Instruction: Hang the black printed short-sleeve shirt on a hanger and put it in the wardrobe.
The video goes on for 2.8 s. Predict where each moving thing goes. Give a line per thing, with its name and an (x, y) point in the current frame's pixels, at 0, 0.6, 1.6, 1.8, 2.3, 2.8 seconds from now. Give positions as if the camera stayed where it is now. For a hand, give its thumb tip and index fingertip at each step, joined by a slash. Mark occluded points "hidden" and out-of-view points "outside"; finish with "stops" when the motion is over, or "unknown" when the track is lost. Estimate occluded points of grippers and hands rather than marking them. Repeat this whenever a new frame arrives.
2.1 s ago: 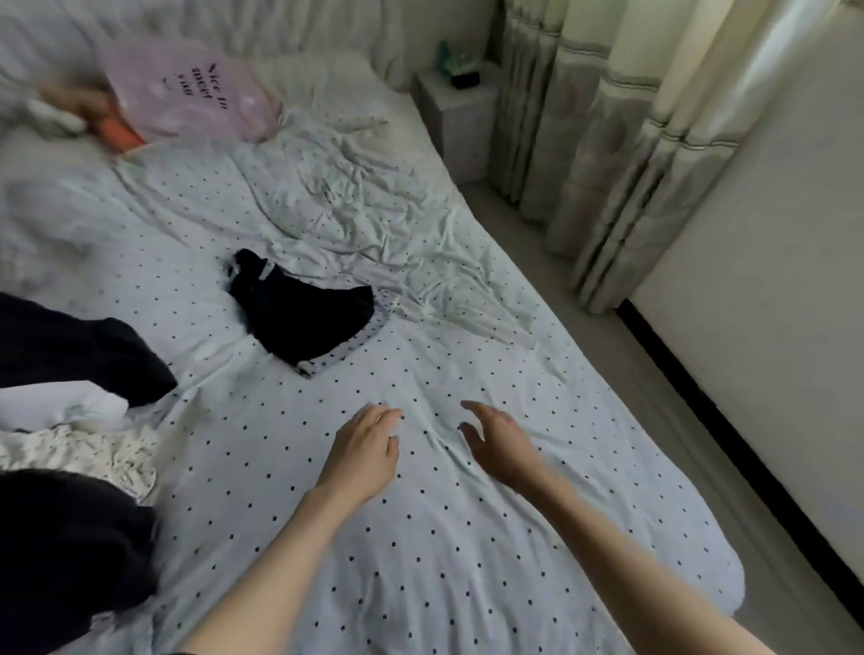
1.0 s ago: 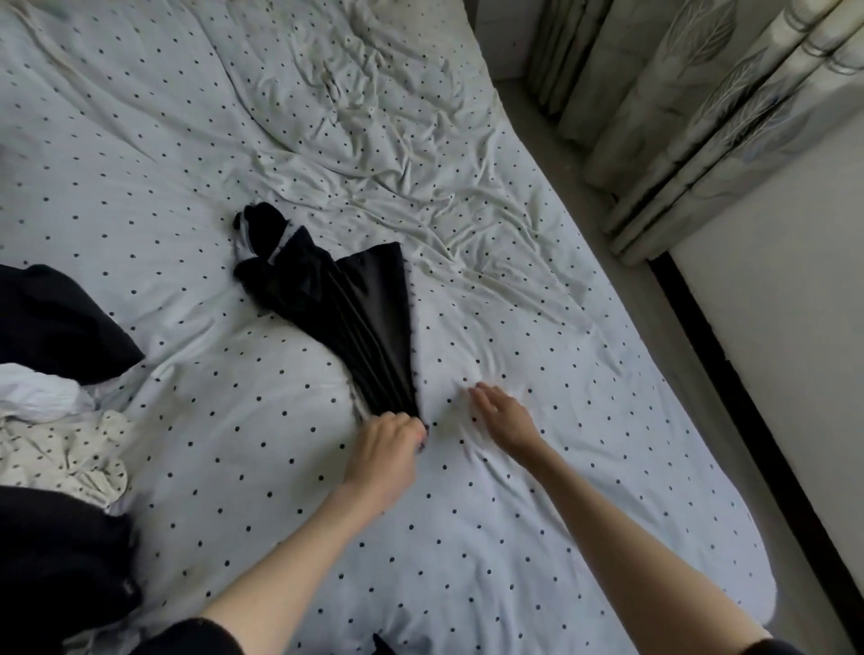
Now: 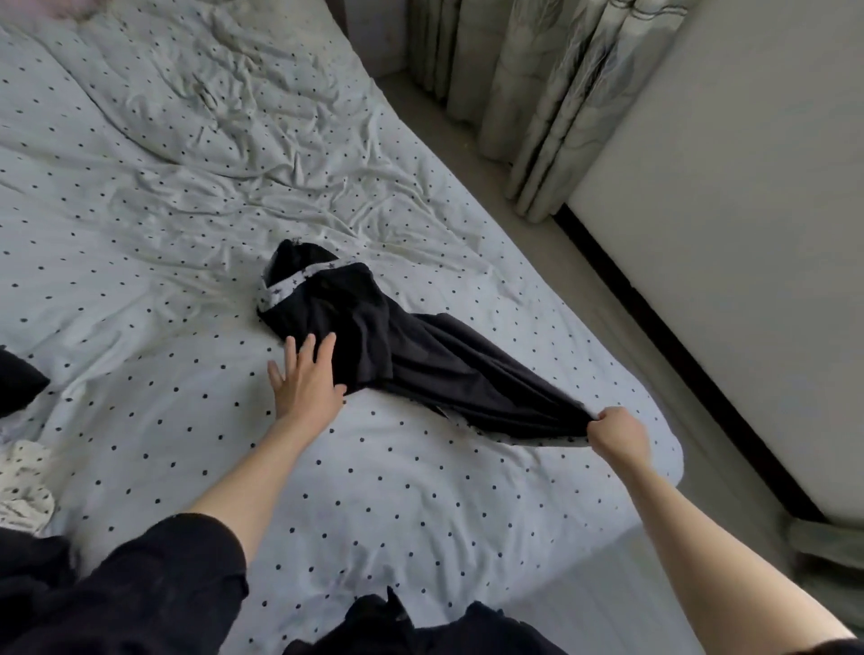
black printed short-sleeve shirt: (405, 351) (395, 364) (419, 386) (416, 394) (608, 481) outside
left hand: (338, 382)/(326, 334) (389, 448)/(402, 454) (372, 440)/(380, 431) (372, 416)/(384, 408) (719, 455)/(716, 428) outside
right hand: (603, 440)/(596, 438) (430, 343)/(437, 327) (426, 397)/(434, 406) (480, 391)/(469, 391) outside/(838, 480) outside

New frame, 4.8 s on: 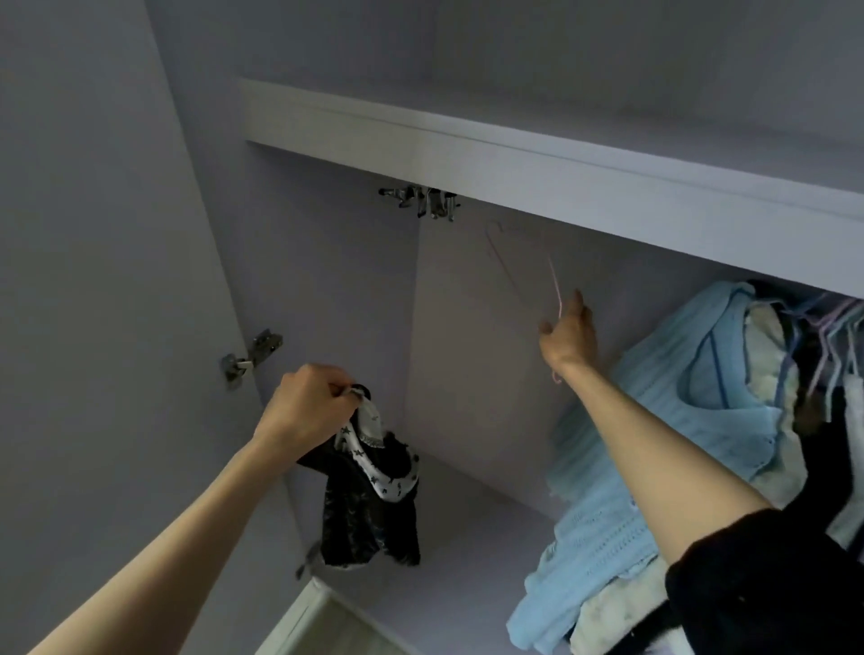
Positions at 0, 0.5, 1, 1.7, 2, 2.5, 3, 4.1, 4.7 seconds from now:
black printed short-sleeve shirt: (367, 489) (345, 502) (310, 527) (283, 568) (287, 549) (258, 602) (294, 584) (275, 547) (317, 545)
pink wire hanger: (537, 284) (526, 285) (475, 356) (397, 454) (384, 372) (421, 372) (393, 392) (347, 420) (361, 445)
left hand: (347, 390)/(355, 406) (332, 378)/(345, 380) (296, 416)/(307, 420) (266, 415)/(268, 428) (256, 446)/(264, 444) (261, 426)/(249, 428) (271, 408)/(254, 415) (207, 381)/(192, 384) (196, 404)/(187, 405)
right hand: (546, 323)/(580, 290) (527, 292)/(520, 282) (485, 384)/(477, 356) (431, 420)/(415, 431) (443, 403)/(433, 403) (458, 420)/(459, 422) (433, 443)/(431, 450) (427, 421)/(415, 433) (429, 430)/(426, 450)

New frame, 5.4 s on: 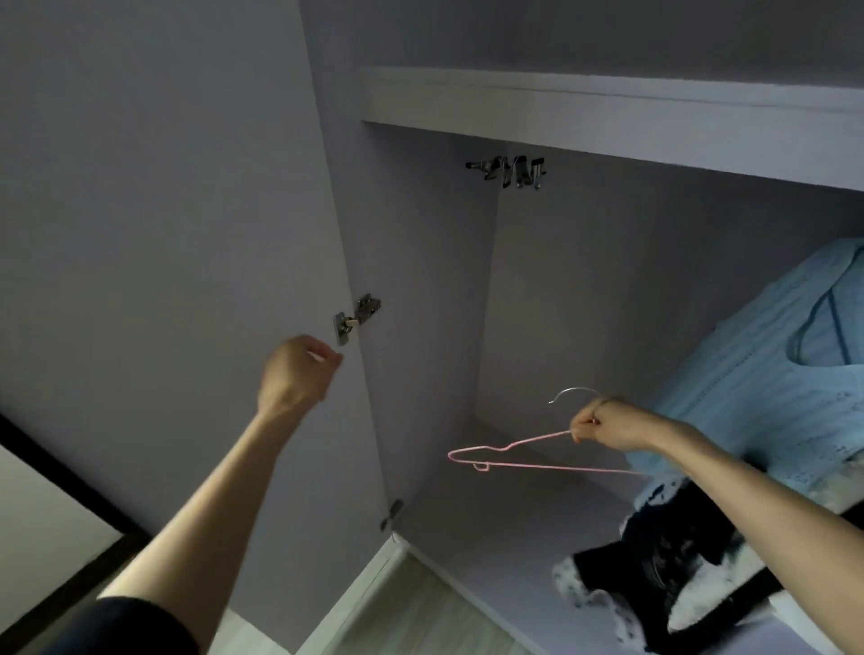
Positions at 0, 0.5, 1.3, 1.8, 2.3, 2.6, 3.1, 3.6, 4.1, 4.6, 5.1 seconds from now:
black printed short-sleeve shirt: (661, 554) (648, 540) (547, 436) (510, 393) (537, 451) (536, 467) (502, 470) (475, 493) (465, 486) (478, 477) (489, 475)
pink wire hanger: (560, 450) (564, 457) (501, 407) (519, 406) (536, 413) (526, 395) (519, 382) (504, 393) (491, 390) (505, 385) (502, 349)
left hand: (338, 350)/(334, 358) (410, 411)/(410, 421) (371, 398)/(383, 392) (513, 356)/(511, 316) (435, 407)/(442, 400) (405, 400)/(411, 402) (388, 400)/(394, 397) (352, 388)/(360, 381) (349, 391)/(352, 391) (383, 371)/(375, 377) (406, 339)/(417, 343)
right hand: (575, 430)/(574, 442) (575, 436)/(578, 453) (507, 396)/(517, 419) (576, 461)/(567, 463) (563, 425)/(577, 446) (572, 385)/(561, 393) (554, 370)/(549, 382) (537, 385)/(538, 401) (529, 381)/(528, 400) (515, 379)/(514, 391) (503, 334)/(494, 332)

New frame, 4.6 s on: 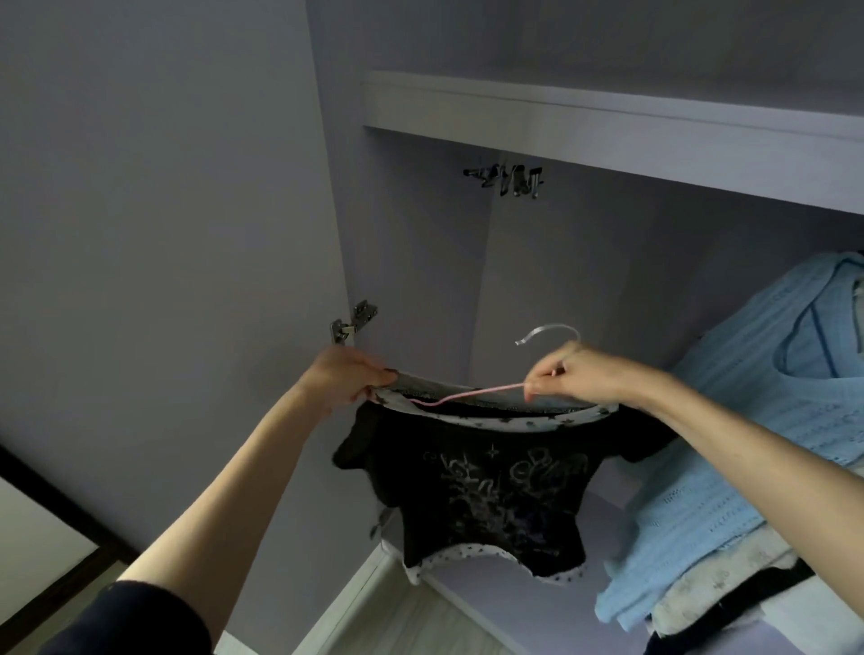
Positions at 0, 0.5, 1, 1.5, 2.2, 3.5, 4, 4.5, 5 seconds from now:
black printed short-sleeve shirt: (486, 486) (496, 483) (458, 451) (442, 456) (544, 513) (524, 470) (600, 517) (710, 447) (731, 410)
pink wire hanger: (513, 394) (513, 359) (502, 343) (478, 338) (617, 384) (590, 340) (714, 375) (850, 325) outside
left hand: (389, 379)/(381, 384) (414, 347)/(424, 351) (385, 351)/(397, 354) (374, 340)/(388, 336) (501, 350)/(510, 353) (496, 325)/(504, 322) (622, 333)/(654, 284) (672, 264)/(789, 179) (665, 260)/(790, 178)
right hand: (522, 388)/(523, 401) (513, 344)/(504, 341) (597, 371)/(589, 367) (579, 359)/(582, 314) (643, 389)/(637, 399) (727, 382)/(724, 353) (725, 390)/(707, 387) (816, 341)/(804, 316) outside/(859, 270)

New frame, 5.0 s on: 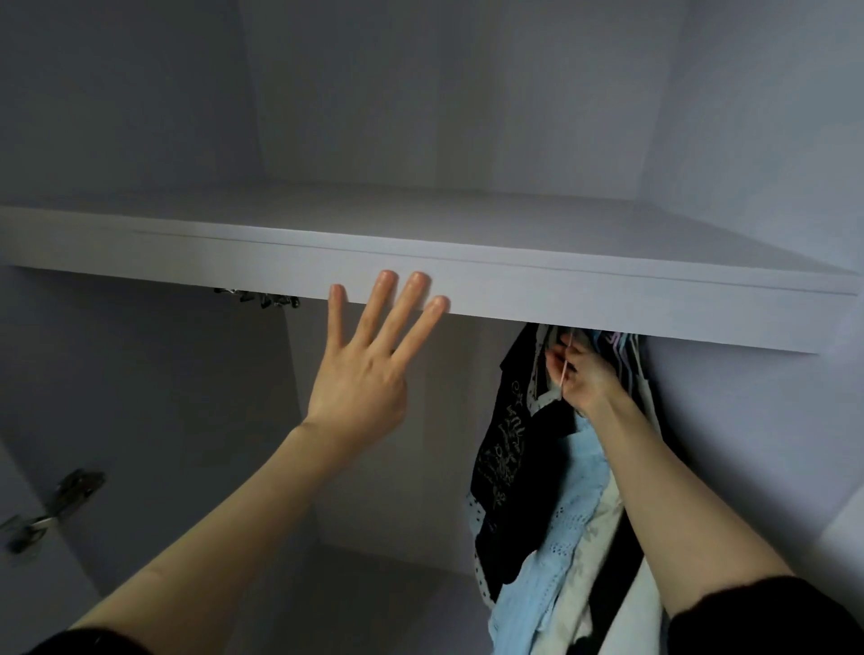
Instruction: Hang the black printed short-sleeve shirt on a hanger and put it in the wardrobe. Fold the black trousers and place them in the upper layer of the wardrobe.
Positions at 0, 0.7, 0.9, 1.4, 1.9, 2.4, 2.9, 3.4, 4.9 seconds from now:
left hand: (380, 366)/(433, 288) (407, 425)/(430, 349) (412, 526)/(432, 466) outside unknown
right hand: (561, 352)/(552, 335) (570, 415)/(569, 389) (546, 508)/(538, 486) unknown

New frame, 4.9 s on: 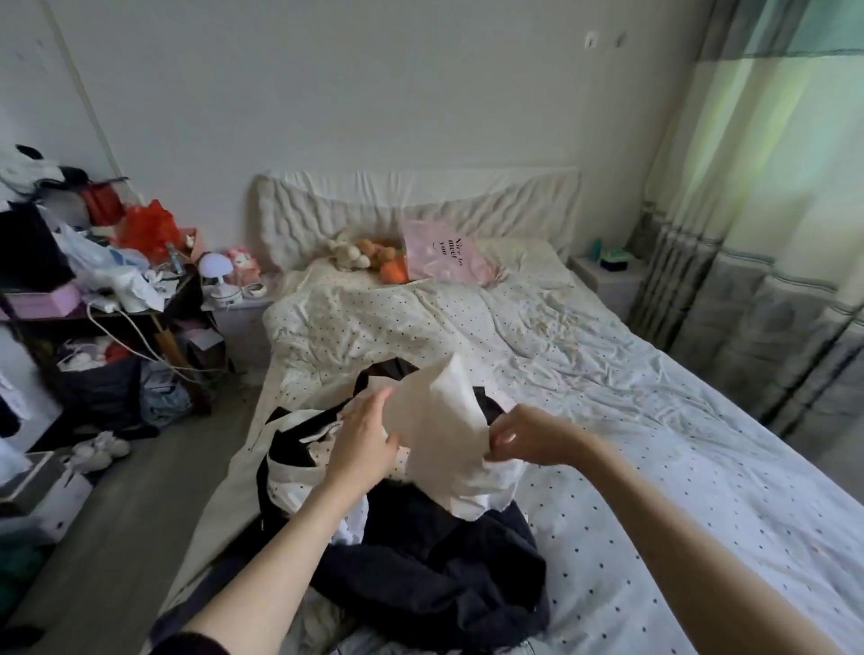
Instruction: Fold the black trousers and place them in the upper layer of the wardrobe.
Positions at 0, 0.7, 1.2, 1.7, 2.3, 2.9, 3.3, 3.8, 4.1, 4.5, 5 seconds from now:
black trousers: (389, 377) (389, 377) (412, 387) (395, 389) (450, 348) (694, 637) outside outside outside outside outside
cream white trousers: (443, 435) (430, 493) (429, 497) (435, 511) (435, 511) (435, 511) (435, 511) (435, 511) hidden hidden hidden
left hand: (397, 429)/(390, 384) (363, 435)/(373, 412) (377, 408)/(373, 391) (363, 422)/(372, 419) (430, 298)/(436, 289) (810, 621)/(788, 509) outside outside outside outside (809, 505)/(824, 480)
right hand: (485, 456)/(484, 455) (431, 421)/(435, 413) (434, 468)/(444, 486) (433, 419)/(431, 414) (538, 248)/(520, 238) outside outside outside outside outside outside

